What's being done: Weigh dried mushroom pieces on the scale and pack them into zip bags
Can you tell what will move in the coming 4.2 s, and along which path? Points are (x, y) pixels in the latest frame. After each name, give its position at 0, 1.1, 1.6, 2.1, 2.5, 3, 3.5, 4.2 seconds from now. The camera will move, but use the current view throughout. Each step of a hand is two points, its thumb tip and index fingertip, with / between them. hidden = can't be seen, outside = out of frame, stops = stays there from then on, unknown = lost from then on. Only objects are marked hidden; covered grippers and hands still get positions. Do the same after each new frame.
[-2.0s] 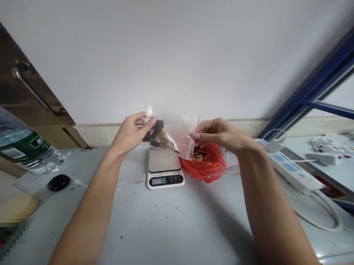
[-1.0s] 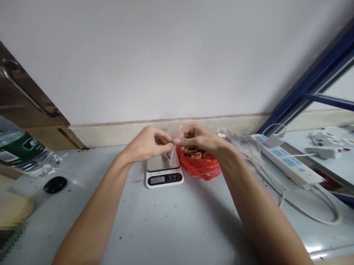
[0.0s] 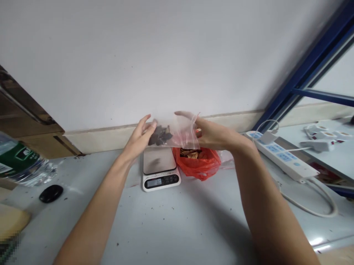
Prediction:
clear zip bag: (174, 132) (196, 127) (203, 122) (183, 114) (131, 129) (113, 171) (121, 175) (125, 177)
left hand: (157, 123)/(153, 116) (190, 111)/(193, 113) (201, 111)/(201, 113) (166, 108)/(160, 107) (123, 136)/(121, 131) (116, 163)/(110, 159) (125, 165)/(134, 154) (184, 149)/(188, 151)
right hand: (184, 144)/(172, 117) (203, 146)/(201, 144) (205, 141)/(199, 135) (195, 129)/(198, 134) (157, 130)/(157, 126) (122, 189)/(121, 191) (141, 175)/(133, 176) (234, 142)/(232, 137)

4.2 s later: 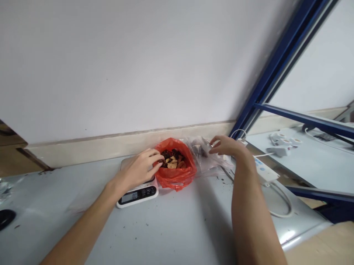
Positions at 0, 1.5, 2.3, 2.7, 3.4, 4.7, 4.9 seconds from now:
clear zip bag: (210, 152) (135, 159) (130, 166) (137, 155) (154, 141) (135, 136) (95, 154)
left hand: (160, 161)/(166, 163) (125, 141)/(122, 136) (135, 167)/(137, 174) (131, 151)/(131, 156) (141, 141)/(136, 131) (112, 143)/(105, 138) (88, 162)/(80, 164)
right hand: (210, 152)/(208, 147) (146, 160)/(161, 159) (132, 165)/(151, 164) (153, 150)/(153, 150) (164, 152)/(162, 137) (153, 130)/(158, 130) (108, 149)/(103, 149)

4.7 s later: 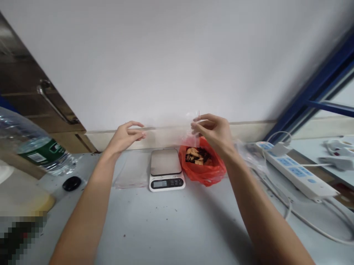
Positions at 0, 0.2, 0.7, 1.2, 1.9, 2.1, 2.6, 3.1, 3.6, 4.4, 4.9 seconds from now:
clear zip bag: (171, 128) (138, 141) (129, 170) (134, 173) (130, 173) stops
clear zip bag: hidden hidden hidden hidden (242, 153) (242, 147) (241, 121) (167, 140) (167, 155) (171, 147) (184, 138)
left hand: (150, 134)/(143, 128) (128, 148)/(122, 149) (128, 166)/(134, 162) (143, 171)/(145, 157) (203, 155)/(205, 158) (211, 157)/(212, 161) (195, 138)/(192, 125) (157, 131)/(153, 118) (179, 153)/(177, 157) (164, 146)/(165, 149) (172, 130)/(172, 124)
right hand: (188, 124)/(191, 125) (147, 138)/(142, 138) (124, 189)/(127, 189) (133, 203)/(127, 200) (240, 149)/(242, 146) unknown

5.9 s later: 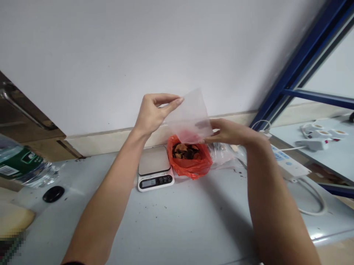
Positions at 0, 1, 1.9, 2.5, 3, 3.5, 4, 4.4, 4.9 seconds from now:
clear zip bag: (189, 118) (109, 173) (117, 177) (113, 176) stops
clear zip bag: hidden hidden hidden (230, 144) (231, 123) (170, 127) (157, 150) (157, 147) (160, 148)
left hand: (183, 100)/(180, 101) (101, 158)/(101, 160) (129, 172)/(135, 158) (190, 155)/(193, 154) (188, 146)/(190, 145) (163, 118)/(157, 123) (167, 141)/(164, 145) (161, 149)/(162, 154) (167, 136)/(167, 142)
right hand: (197, 140)/(191, 130) (114, 185)/(113, 188) (140, 191)/(128, 192) (230, 153)/(224, 145) (238, 122)/(235, 125) (190, 122)/(190, 127) (165, 145)/(179, 146) (165, 148)/(180, 149) (173, 152)/(168, 149)

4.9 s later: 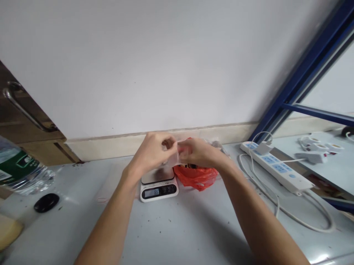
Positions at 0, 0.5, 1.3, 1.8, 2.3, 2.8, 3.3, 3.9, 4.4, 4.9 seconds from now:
clear zip bag: (173, 157) (187, 140) (197, 140) (158, 136) (109, 186) (117, 183) (124, 182) (121, 182) stops
clear zip bag: hidden hidden hidden hidden hidden hidden hidden (226, 140) (186, 146) (170, 154)
left hand: (176, 144)/(176, 150) (173, 137)/(169, 130) (191, 133)/(194, 129) (147, 135)/(143, 128) (101, 165)/(96, 170) (123, 176)/(131, 168) (141, 171)/(144, 158) (186, 156)/(188, 149) (175, 132)/(163, 133) (164, 143)/(158, 138)
right hand: (180, 160)/(174, 157) (193, 156)/(184, 123) (199, 155)/(198, 152) (184, 138)/(189, 136) (117, 176)/(114, 181) (119, 207)/(114, 202) (163, 174)/(156, 170) (218, 137)/(218, 135) (190, 140)/(185, 137) (174, 155)/(186, 158)

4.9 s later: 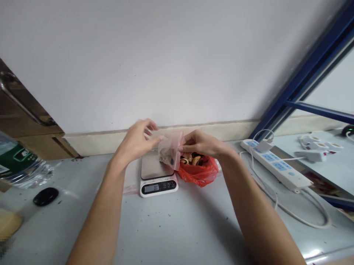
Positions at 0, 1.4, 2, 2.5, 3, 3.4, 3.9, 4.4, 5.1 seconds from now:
clear zip bag: (170, 149) (169, 151) (176, 154) (188, 137) (195, 137) (190, 132) (154, 132) (115, 179) (126, 176)
left hand: (164, 139)/(158, 134) (166, 151)/(167, 157) (181, 141)/(179, 147) (176, 130)/(167, 121) (197, 126)/(196, 123) (189, 125)/(185, 120) (135, 115)/(132, 117) unknown
right hand: (174, 151)/(186, 154) (179, 148)/(187, 150) (181, 151)/(173, 146) (203, 150)/(196, 146) (204, 144)/(199, 140) (202, 134)/(204, 134) (168, 137)/(173, 136) (124, 171)/(118, 176) (128, 201)/(120, 200)

